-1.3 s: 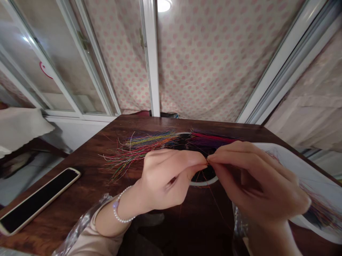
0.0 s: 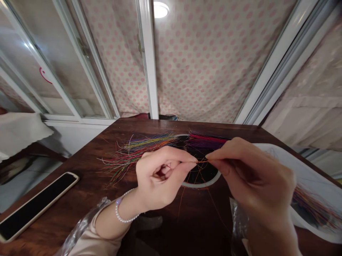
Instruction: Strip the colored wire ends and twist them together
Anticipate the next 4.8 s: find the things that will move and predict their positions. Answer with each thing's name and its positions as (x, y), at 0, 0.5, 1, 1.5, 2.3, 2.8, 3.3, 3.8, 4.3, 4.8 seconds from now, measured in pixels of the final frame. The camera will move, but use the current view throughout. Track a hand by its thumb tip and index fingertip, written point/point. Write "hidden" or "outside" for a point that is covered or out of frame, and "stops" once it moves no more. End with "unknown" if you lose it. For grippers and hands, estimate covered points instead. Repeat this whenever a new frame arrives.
thin orange wire: (201, 163) (201, 166) (200, 162) (206, 158) (211, 155) (204, 153) (190, 173) (168, 128) (198, 140) (282, 171)
left hand: (192, 159)/(194, 167) (195, 161)/(197, 169) (195, 158)/(200, 168) (198, 165)/(212, 159) (197, 167)/(215, 159) (206, 155)/(211, 152) (208, 155)/(203, 164) (176, 126)/(175, 128) (178, 137)/(178, 131) (186, 127)/(184, 119)
right hand: (213, 159)/(209, 163) (209, 158)/(204, 165) (207, 159)/(204, 163) (208, 156)/(210, 159) (211, 155)/(213, 160) (214, 135)/(213, 143) (208, 137)/(209, 144) (172, 143)/(167, 139) (214, 150)/(205, 164) (288, 170)/(291, 178)

